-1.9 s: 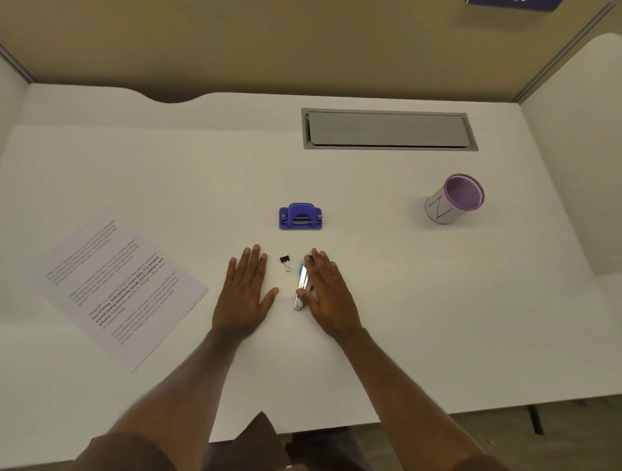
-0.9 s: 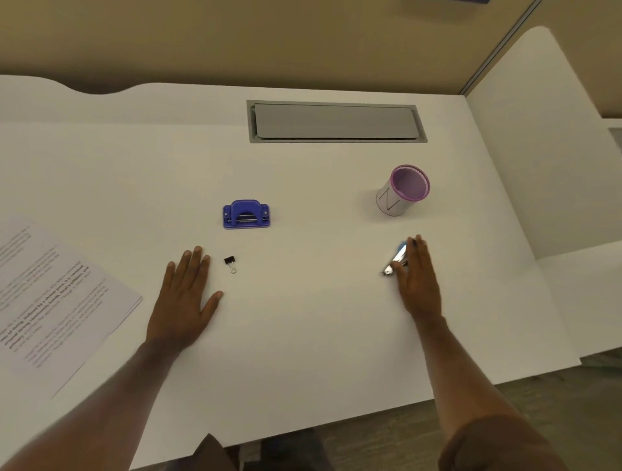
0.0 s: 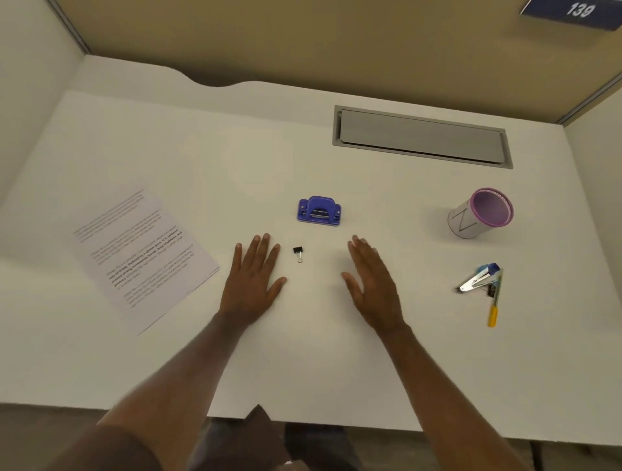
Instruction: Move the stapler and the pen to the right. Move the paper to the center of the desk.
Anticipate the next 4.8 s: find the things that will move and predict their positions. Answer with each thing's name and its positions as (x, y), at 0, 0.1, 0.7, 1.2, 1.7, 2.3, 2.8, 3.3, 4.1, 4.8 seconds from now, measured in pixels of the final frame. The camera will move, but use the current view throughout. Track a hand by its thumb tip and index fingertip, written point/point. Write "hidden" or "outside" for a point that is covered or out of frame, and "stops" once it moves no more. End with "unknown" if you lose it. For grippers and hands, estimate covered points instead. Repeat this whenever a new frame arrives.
left hand: (281, 276)/(274, 247) (279, 279)/(271, 250) (278, 280)/(271, 250) (278, 280)/(270, 249) (280, 278)/(272, 247) (190, 265)/(169, 237) (98, 246)/(60, 224) (109, 233)/(80, 220) (118, 233)/(82, 220) (115, 232)/(82, 219)
right hand: (347, 270)/(355, 244) (306, 280)/(313, 250) (363, 273)/(382, 253) (436, 280)/(462, 274) (403, 261)/(416, 242) (261, 241)/(259, 214) (176, 256)/(183, 223) (171, 236)/(177, 210) (174, 209)/(173, 220) (153, 218)/(167, 225)

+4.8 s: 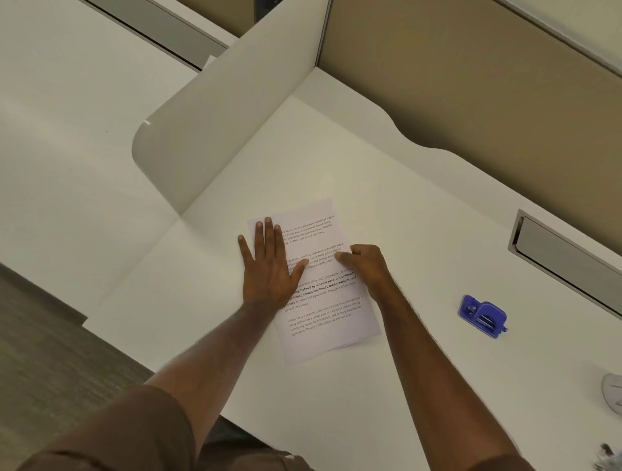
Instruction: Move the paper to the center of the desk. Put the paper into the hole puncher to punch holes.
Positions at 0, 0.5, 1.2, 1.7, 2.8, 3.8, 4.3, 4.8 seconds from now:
stack of printed paper: (314, 280) (316, 281) (388, 246) (430, 273) (424, 314) (419, 346) (431, 361) (430, 355)
left hand: (303, 256)/(273, 227) (298, 257)/(274, 226) (285, 249)/(314, 247) (382, 283)/(383, 279) (376, 309)/(380, 302) (376, 313)/(380, 310) (402, 331)/(397, 329) (404, 321)/(396, 324)
right hand: (336, 256)/(341, 265) (335, 261)/(335, 265) (414, 261)/(419, 258) (448, 296)/(455, 294) (489, 344)/(498, 336) (502, 381)/(500, 381) (505, 399)/(506, 401) (504, 399)/(504, 400)

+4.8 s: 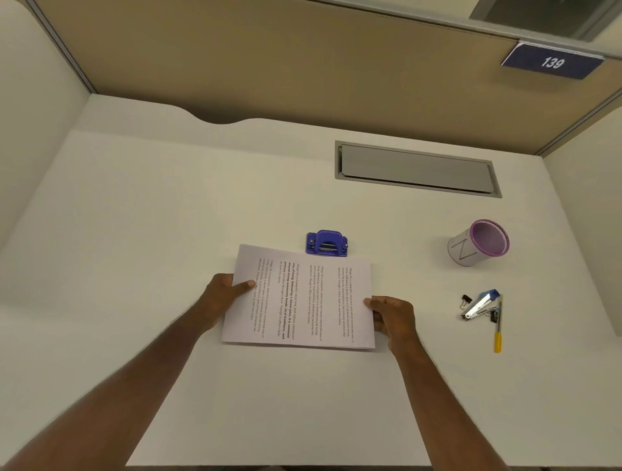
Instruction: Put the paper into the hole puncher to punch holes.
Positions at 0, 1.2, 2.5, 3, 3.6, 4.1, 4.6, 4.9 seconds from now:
stack of printed paper: (300, 299) (301, 290) (321, 288) stops
left hand: (254, 283)/(255, 288) (258, 273)/(258, 278) (256, 259)/(253, 273) (247, 258)/(250, 263) (256, 235)/(249, 216) (358, 194)/(334, 166) (354, 204)/(330, 178) (348, 206)/(325, 183)
right hand: (365, 303)/(366, 303) (365, 293)/(368, 294) (385, 290)/(385, 291) (391, 256)/(395, 246) (377, 247)/(393, 228) stops

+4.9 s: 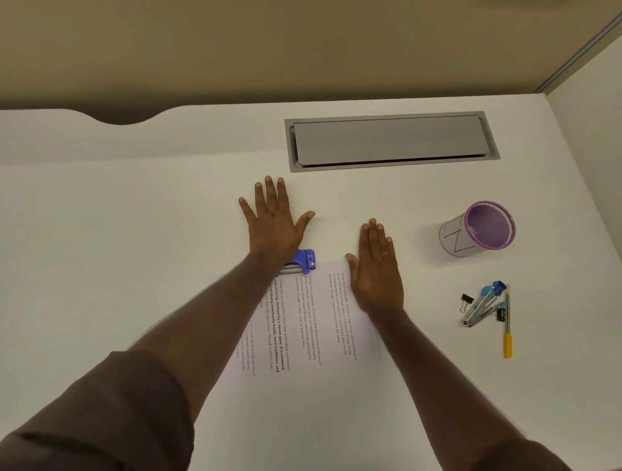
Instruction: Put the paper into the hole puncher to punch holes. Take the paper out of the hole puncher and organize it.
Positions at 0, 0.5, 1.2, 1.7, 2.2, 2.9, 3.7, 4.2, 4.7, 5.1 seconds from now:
stack of printed paper: (294, 321) (294, 321) (294, 321) (294, 321) (284, 321) (290, 331) (305, 346) (322, 294) (317, 291) (316, 313)
left hand: (309, 209)/(277, 181) (308, 208)/(274, 181) (286, 207)/(259, 177) (243, 310)/(214, 267) (247, 294)/(231, 253) (255, 295)/(244, 275) (247, 329)/(249, 332) (248, 316)/(250, 313) (269, 293)/(270, 273) (279, 318)/(272, 304)
right hand: (350, 255)/(367, 227) (350, 255)/(368, 227) (351, 255)/(369, 227) (352, 261)/(370, 229) (340, 332)/(358, 298) (341, 345)/(355, 311) (392, 385)/(398, 366) (356, 325)/(354, 308) (363, 326)/(355, 307) (338, 339)/(358, 305)

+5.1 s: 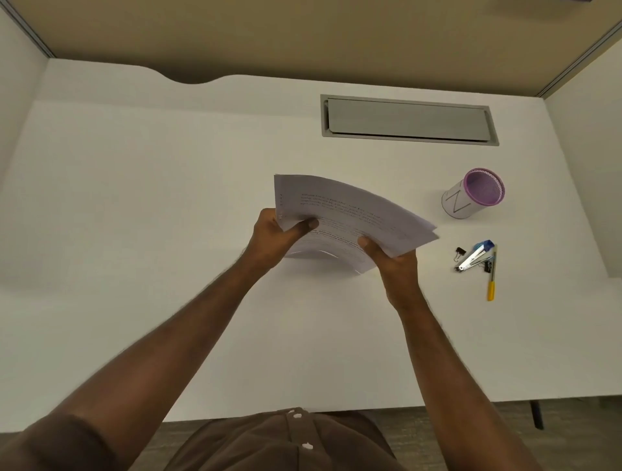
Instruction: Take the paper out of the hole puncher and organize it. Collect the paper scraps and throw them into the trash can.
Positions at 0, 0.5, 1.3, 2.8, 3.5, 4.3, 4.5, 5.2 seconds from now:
stack of printed paper: (344, 219) (345, 229) (343, 231) (196, 258) (185, 260) stops
left hand: (317, 218)/(314, 204) (320, 230)/(319, 211) (317, 238)/(316, 220) (142, 251)/(146, 257) (130, 249)/(131, 270) (118, 255)/(125, 262) (163, 252)/(168, 263) (287, 246)/(274, 219)
right hand: (360, 238)/(378, 211) (358, 247)/(377, 224) (342, 258)/(360, 232) (227, 262)/(234, 271) (218, 251)/(232, 274) (262, 263)/(255, 272) (292, 272)/(281, 273) (351, 280)/(367, 258)

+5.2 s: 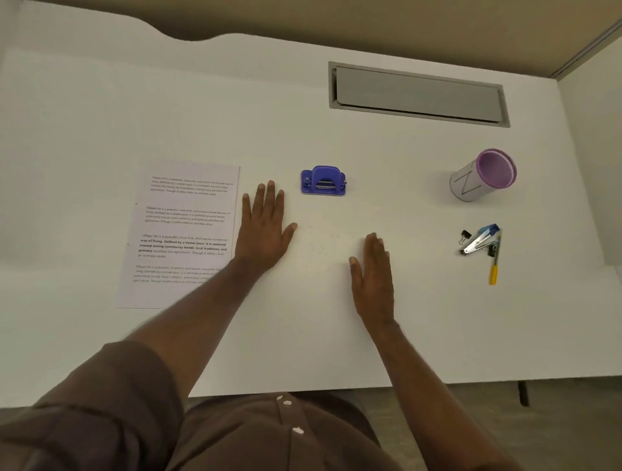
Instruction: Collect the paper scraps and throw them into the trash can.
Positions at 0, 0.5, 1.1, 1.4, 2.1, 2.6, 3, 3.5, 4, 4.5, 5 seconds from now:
tiny paper scraps: (335, 237) (335, 237) (335, 237) (314, 230) (308, 230) (308, 230) (308, 230) (308, 230) (317, 223) (309, 232) (310, 222)
left hand: (290, 223)/(277, 194) (281, 218)/(278, 194) (280, 215)/(277, 190) (278, 209)/(277, 184) stops
right hand: (356, 260)/(373, 238) (312, 238)/(323, 210) (367, 244)/(358, 229) (334, 228)/(329, 213) (328, 253)/(308, 271) (332, 217)/(304, 225) (306, 238)/(287, 249) (343, 221)/(326, 232) (336, 200)/(318, 208) (322, 213)/(314, 229) (330, 215)/(311, 210)

